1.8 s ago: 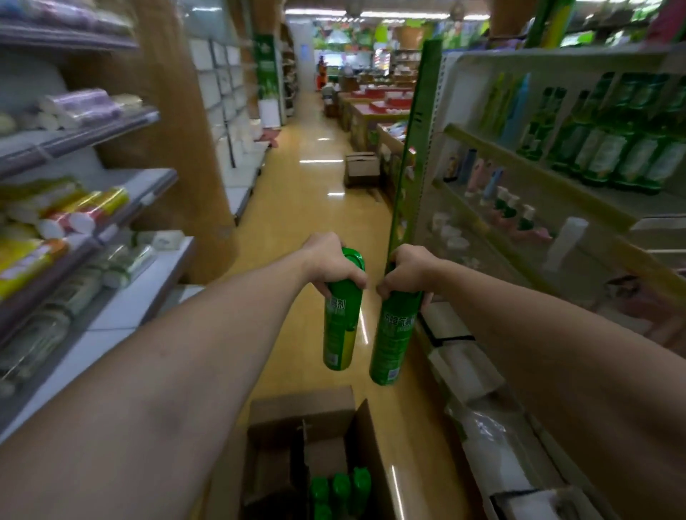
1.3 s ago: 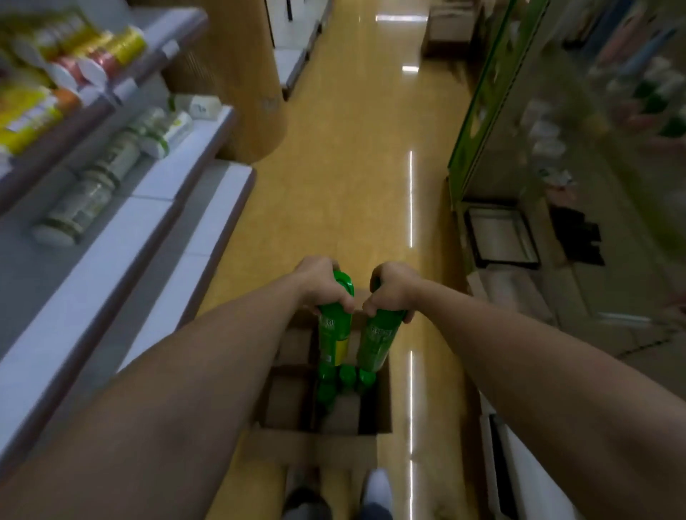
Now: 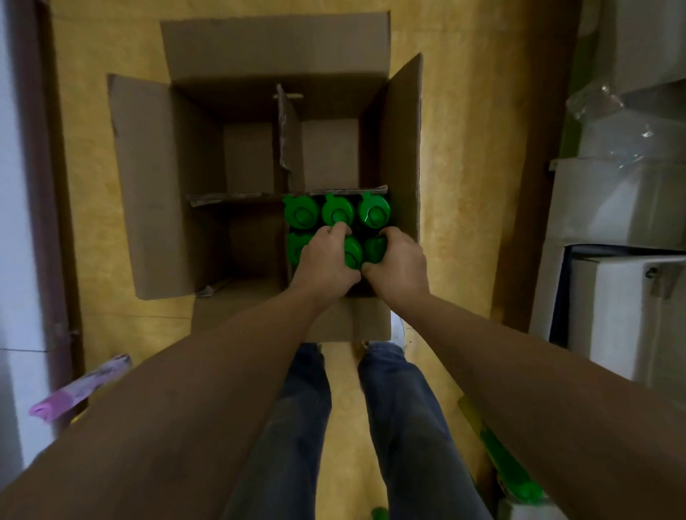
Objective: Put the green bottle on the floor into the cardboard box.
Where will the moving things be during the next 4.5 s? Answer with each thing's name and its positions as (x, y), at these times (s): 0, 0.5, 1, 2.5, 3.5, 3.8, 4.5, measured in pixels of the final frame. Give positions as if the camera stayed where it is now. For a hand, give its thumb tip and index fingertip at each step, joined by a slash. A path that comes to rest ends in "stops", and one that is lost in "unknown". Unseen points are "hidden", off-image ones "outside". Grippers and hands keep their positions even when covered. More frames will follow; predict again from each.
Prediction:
left hand: (358, 273)/(349, 233) (350, 262)/(347, 235) (354, 267)/(345, 227) unknown
right hand: (364, 268)/(376, 238) (364, 261)/(372, 237) (364, 258)/(381, 224) unknown

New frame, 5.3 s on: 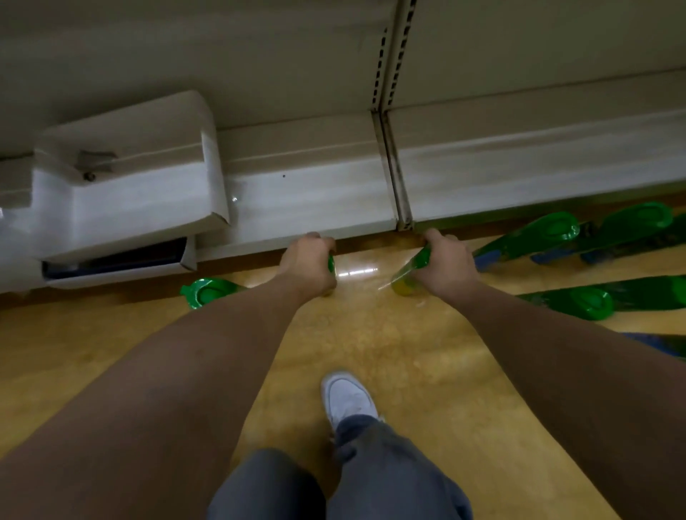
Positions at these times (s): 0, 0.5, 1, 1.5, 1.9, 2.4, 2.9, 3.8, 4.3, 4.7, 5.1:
green spray bottle with yellow base: (330, 268) (318, 282) (40, 13) hidden hidden hidden hidden hidden outside outside outside
green spray bottle with yellow base: (413, 271) (436, 281) hidden hidden hidden hidden hidden hidden outside outside outside
left hand: (330, 282)/(332, 250) (313, 286)/(317, 236) unknown
right hand: (411, 277)/(422, 246) (436, 281)/(445, 227) unknown

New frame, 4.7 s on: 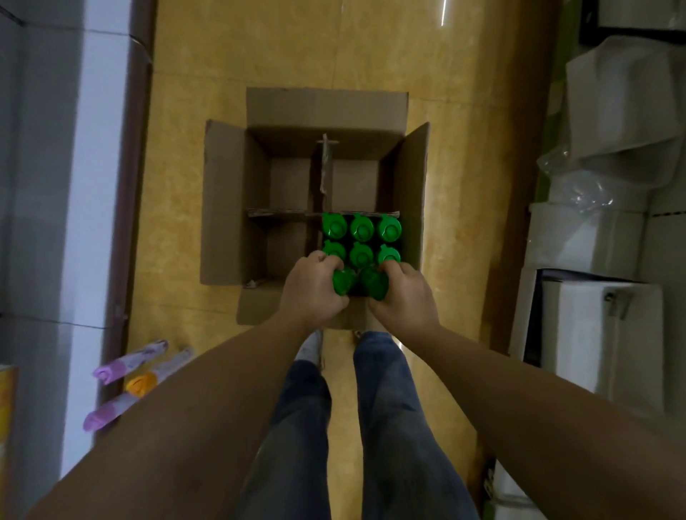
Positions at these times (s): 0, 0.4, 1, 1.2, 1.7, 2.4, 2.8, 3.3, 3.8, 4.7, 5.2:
green spray bottle with yellow base: (375, 282) (364, 282) (352, 287) (352, 287) (357, 284) stops
green spray bottle with yellow base: (483, 373) (483, 373) (483, 373) (483, 373) (483, 373) (483, 373) (483, 373) (479, 375) (474, 372) (433, 351) (399, 303)
left hand: (347, 297)/(339, 267) (345, 291)/(339, 266) (340, 293)/(340, 272) (341, 292)/(339, 268) (339, 283)/(333, 261) (411, 317)/(416, 288) (457, 387)/(470, 359) (469, 376)/(474, 349) (465, 357)/(468, 329) (427, 292)/(431, 243) (352, 266)/(346, 223)
right hand: (371, 300)/(381, 274) (359, 295)/(365, 272) (345, 296)/(352, 274) (344, 294)/(351, 270) (349, 293)/(360, 265) (416, 346)/(451, 332) (471, 402)/(503, 401) (491, 394)/(519, 387) (489, 396)/(501, 381) (450, 382)/(462, 352) (406, 328)/(409, 297)

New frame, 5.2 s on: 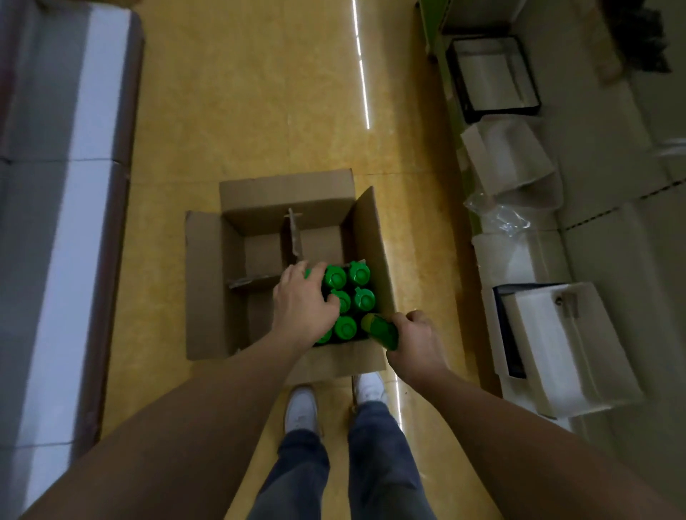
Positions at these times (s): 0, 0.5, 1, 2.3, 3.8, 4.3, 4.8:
green spray bottle with yellow base: (381, 330) (367, 327) (357, 328) (364, 326) hidden hidden hidden
left hand: (333, 292)/(321, 259) (329, 306)/(314, 280) (329, 312)/(316, 290) (318, 272)/(304, 245) unknown
right hand: (391, 344)/(387, 317) (378, 334)/(365, 310) (364, 325)/(352, 308) (350, 311)/(348, 275) unknown

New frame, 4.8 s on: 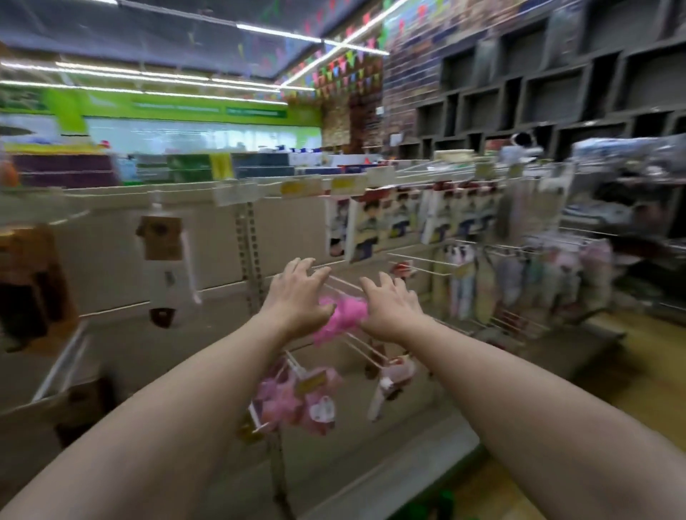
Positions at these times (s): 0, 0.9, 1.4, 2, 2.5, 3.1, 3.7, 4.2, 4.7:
green spray bottle with blue base: hidden outside outside outside outside (465, 467) (459, 343) (459, 328) (387, 334)
green spray bottle with blue base: hidden outside outside outside outside (489, 500) (518, 389) (516, 337) (447, 332)
left hand: (335, 303)/(328, 266) (499, 406)/(507, 378) (461, 518)/(463, 502) outside outside (462, 467)/(479, 457) (478, 321)/(489, 310) (470, 294)/(473, 286) (391, 292)/(388, 283)
right hand: (359, 316)/(363, 283) (514, 429)/(538, 412) outside outside outside (486, 492)/(498, 485) (521, 348)/(529, 341) (510, 295)/(512, 289) (434, 292)/(429, 282)

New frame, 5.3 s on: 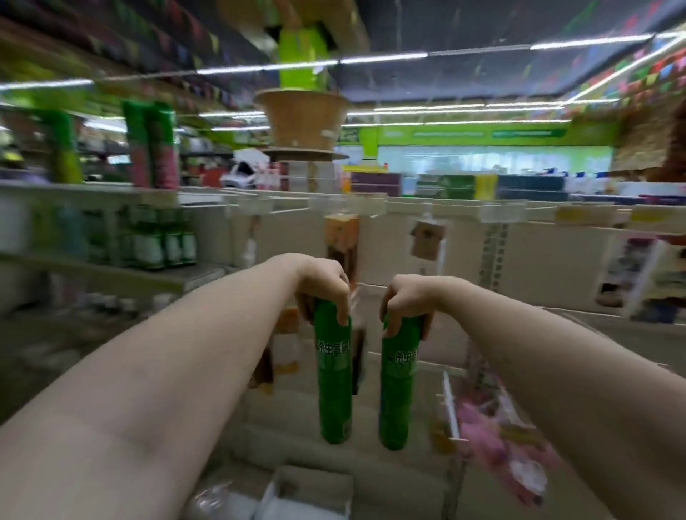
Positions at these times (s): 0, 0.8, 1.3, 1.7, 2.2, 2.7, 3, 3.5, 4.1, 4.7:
green spray bottle with blue base: (333, 370) outside outside outside outside outside outside outside outside hidden
green spray bottle with blue base: (398, 378) (4, 500) outside outside outside outside outside outside outside hidden
left hand: (342, 323)/(343, 312) outside outside outside outside outside outside outside outside outside
right hand: (390, 333)/(390, 321) outside outside outside outside outside outside outside outside outside

